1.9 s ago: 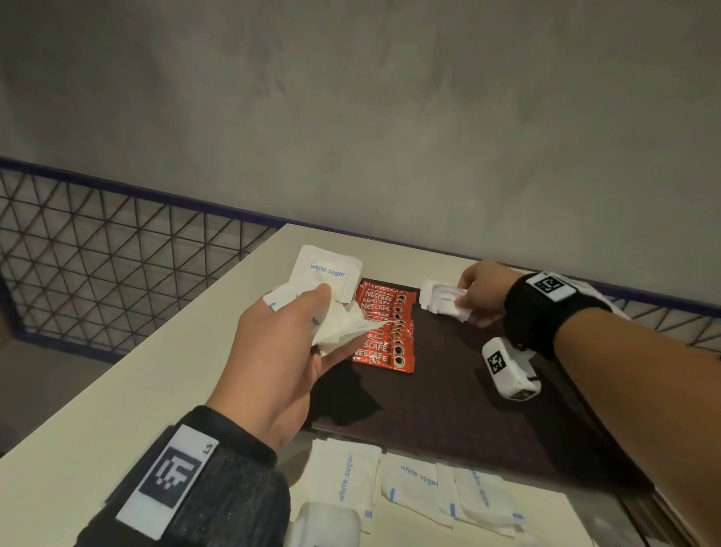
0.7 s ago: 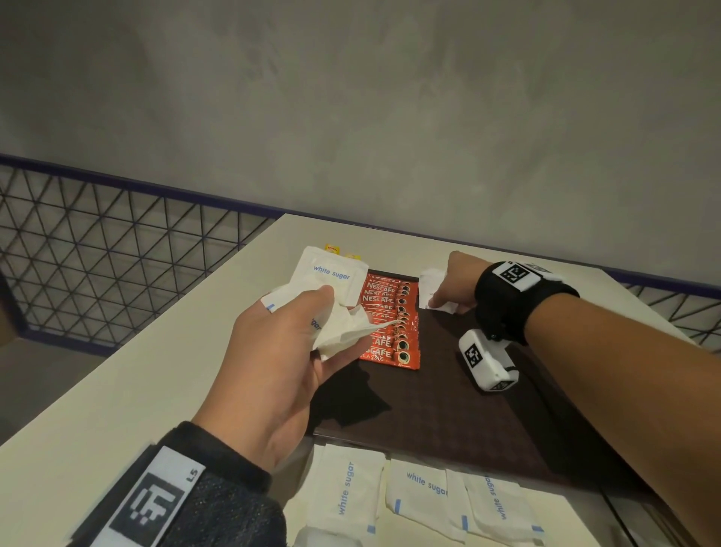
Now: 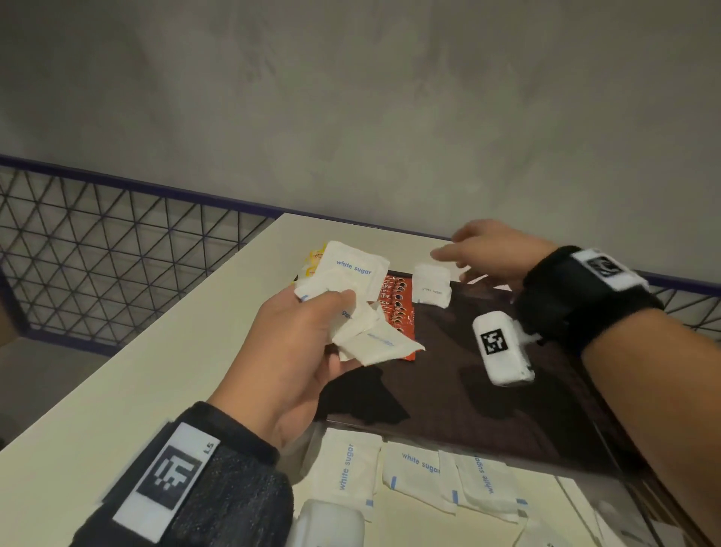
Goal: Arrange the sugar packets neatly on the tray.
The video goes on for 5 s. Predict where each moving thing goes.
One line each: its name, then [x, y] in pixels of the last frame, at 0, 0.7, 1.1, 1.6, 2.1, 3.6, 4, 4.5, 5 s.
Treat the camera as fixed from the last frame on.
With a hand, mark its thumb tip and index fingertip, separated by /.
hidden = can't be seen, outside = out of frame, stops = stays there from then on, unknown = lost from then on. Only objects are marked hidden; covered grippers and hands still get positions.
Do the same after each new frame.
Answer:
bunch of white sugar packets: [356, 300] [393, 335] [379, 326] [380, 332] [366, 319] [366, 310] [364, 289] [333, 295] [376, 315]
white sugar packet: hidden [433, 289] [434, 277] [415, 304] [437, 257] [431, 292] hidden hidden hidden
white sugar packet: hidden hidden hidden hidden hidden hidden [420, 336] [441, 315] [436, 327]
left hand: [354, 297]/[360, 277] [390, 339]/[410, 306] [401, 324]/[397, 290] [400, 302]/[400, 287] [372, 313]/[374, 286] [346, 306]/[356, 276] [362, 297]/[374, 260] [337, 295]/[344, 277] [405, 309]/[416, 298]
right hand: [429, 254]/[450, 251] [448, 289]/[455, 294] [452, 285]/[450, 273] [423, 309]/[420, 308] [455, 276]/[457, 276] [435, 269]/[451, 265] [408, 330]/[409, 301] [440, 313]/[453, 327] [424, 320]/[450, 338]

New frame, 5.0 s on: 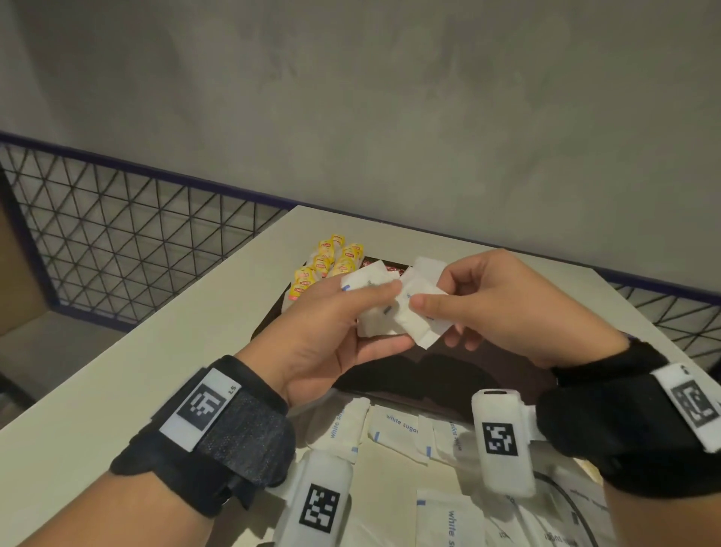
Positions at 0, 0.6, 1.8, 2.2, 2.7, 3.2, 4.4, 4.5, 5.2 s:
bunch of white sugar packets: [370, 293] [355, 282] [345, 270] [348, 279] [376, 272] [398, 275] [428, 307] [427, 306] [446, 326]
white sugar packet: [419, 305] [405, 289] [432, 291] [431, 292] [429, 295] hidden hidden hidden hidden
left hand: [393, 289]/[406, 281] [390, 292]/[391, 270] [345, 268]/[353, 253] [342, 270]/[351, 253] [368, 272]/[371, 264] [378, 293]/[385, 269] [365, 290]/[368, 273] [364, 290]/[366, 273] [409, 366]/[385, 364]
right hand: [409, 299]/[433, 316] [418, 295]/[416, 293] [433, 300]/[444, 286] [428, 310]/[447, 299] [423, 257]/[437, 263] [416, 287]/[410, 279] [418, 314]/[441, 304] [420, 316]/[439, 299] outside/[510, 480]

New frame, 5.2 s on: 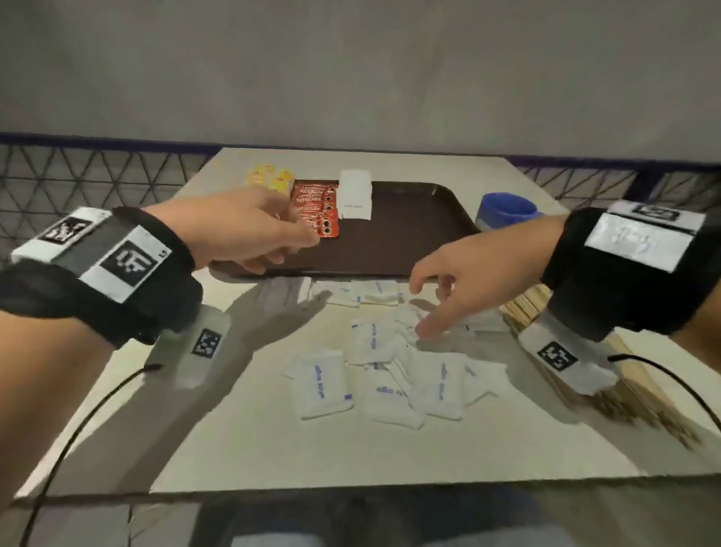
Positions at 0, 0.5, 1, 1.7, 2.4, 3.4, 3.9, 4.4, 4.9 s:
bunch of white sugar packets: [437, 367] [437, 367] [440, 344] [460, 331] [432, 337] [461, 290] [426, 190] [315, 193] [311, 192]
left hand: [322, 232]/[308, 239] [372, 422]/[319, 323] [394, 415]/[355, 347] [421, 394]/[382, 384] [416, 398]/[388, 368] [416, 373]/[372, 310] [422, 152]/[438, 200] [334, 182]/[352, 194] [332, 200]/[341, 193]
right hand: [412, 329]/[411, 297] [420, 385]/[412, 314] [414, 349]/[411, 303] [435, 333]/[452, 290] [409, 351]/[418, 308] [435, 273]/[451, 251] [418, 172]/[407, 173] [302, 207]/[309, 190] [346, 182]/[334, 177]

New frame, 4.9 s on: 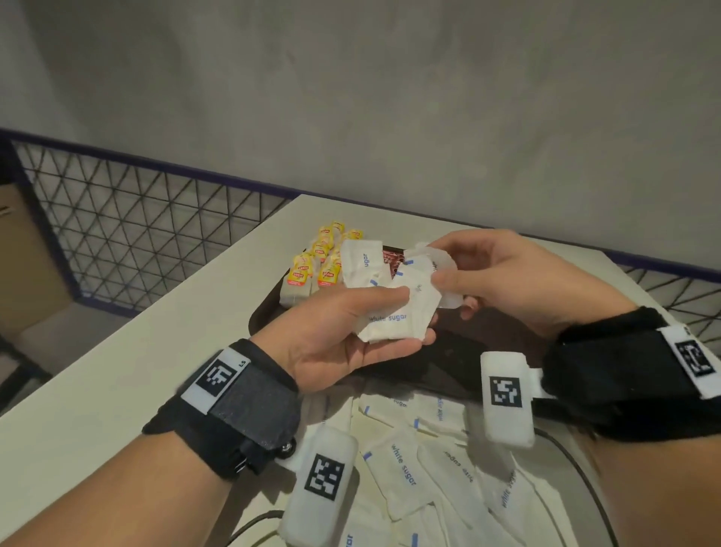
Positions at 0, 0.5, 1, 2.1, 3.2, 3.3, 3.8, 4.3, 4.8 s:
bunch of white sugar packets: [389, 291] [382, 288] [370, 276] [358, 278] [355, 276] [351, 275] [329, 256] [323, 252] [329, 254]
white sugar packet: [442, 276] [457, 239] [450, 259] [406, 264] [415, 270] [413, 267] [427, 298] [411, 289] [410, 291]
left hand: [409, 296]/[420, 286] [401, 303]/[403, 279] [394, 286]/[393, 260] [395, 285]/[382, 254] [392, 274]/[387, 254] [389, 273]/[381, 252] [353, 258]/[342, 243] [347, 253]/[335, 241] [349, 254]/[336, 240]
right hand: [429, 276]/[415, 266] [449, 236]/[454, 240] [440, 261]/[450, 250] [408, 269]/[407, 263] [413, 270]/[407, 257] [409, 268]/[407, 252] [443, 299]/[436, 281] [432, 294]/[437, 273] [425, 309]/[442, 298]

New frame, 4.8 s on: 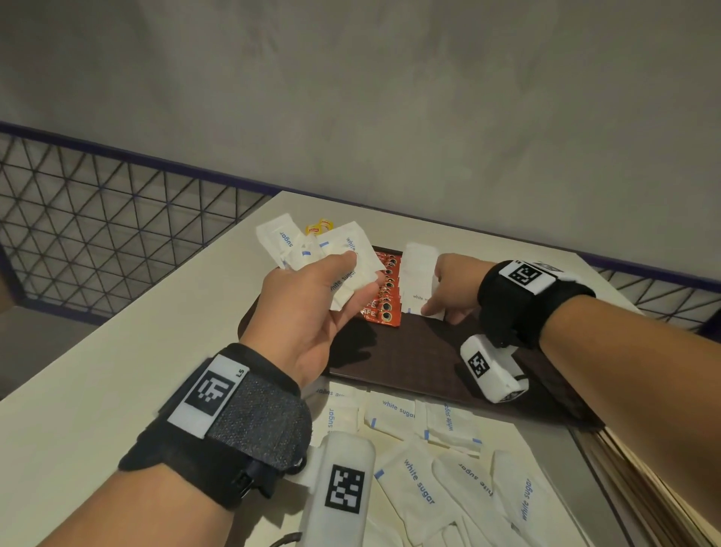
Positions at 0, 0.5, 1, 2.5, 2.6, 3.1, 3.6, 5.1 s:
bunch of white sugar packets: [329, 255] [343, 261] [350, 271] [355, 281] [353, 280] [340, 275] [335, 268] [388, 284]
white sugar packet: hidden hidden [413, 277] [420, 286] [423, 286] [421, 278] [430, 308] hidden
left hand: [352, 256]/[334, 240] [366, 270]/[352, 252] [400, 281]/[384, 259] [392, 255]/[397, 258] [395, 251]/[395, 254] [387, 277]/[371, 260] [355, 261]/[360, 257] [411, 270]/[426, 269]
right hand: [421, 312]/[438, 300] [426, 280]/[444, 269] [412, 280]/[409, 274] [425, 281]/[429, 280] [426, 280]/[431, 277] [434, 277]/[436, 271] [444, 308]/[442, 305] [410, 266]/[407, 245]

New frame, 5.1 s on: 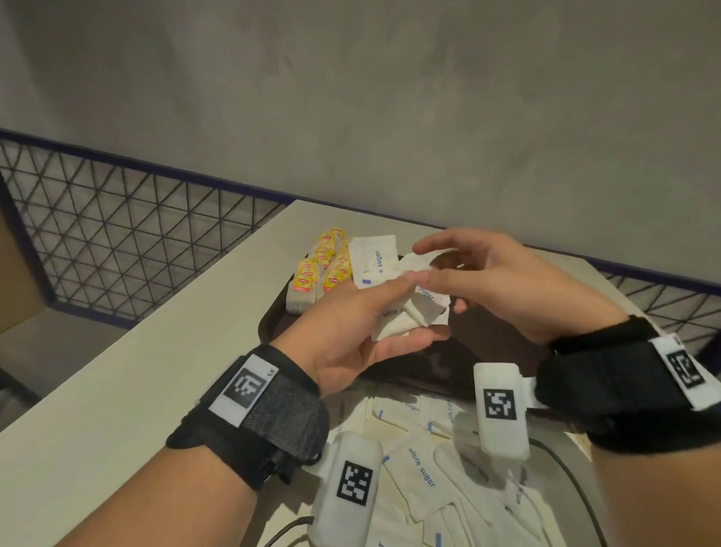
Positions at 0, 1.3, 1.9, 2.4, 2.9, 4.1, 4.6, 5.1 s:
bunch of white sugar packets: [394, 288] [376, 280] [359, 274] [359, 272] [360, 274] [370, 296] [381, 298] [395, 295]
white sugar packet: hidden [417, 291] [431, 274] [433, 273] [434, 275] [462, 274] stops
left hand: [415, 275]/[429, 274] [419, 275]/[428, 281] [401, 241]/[404, 259] [410, 271]/[401, 270] [405, 270]/[402, 269] [390, 259]/[411, 315] [379, 291]/[424, 321] [397, 279]/[423, 298]
right hand: [414, 271]/[412, 253] [419, 298]/[425, 289] [434, 278]/[427, 285] [437, 277]/[440, 282] [436, 279]/[441, 277] [461, 285]/[472, 268] [452, 279]/[469, 268] [458, 284]/[471, 273]

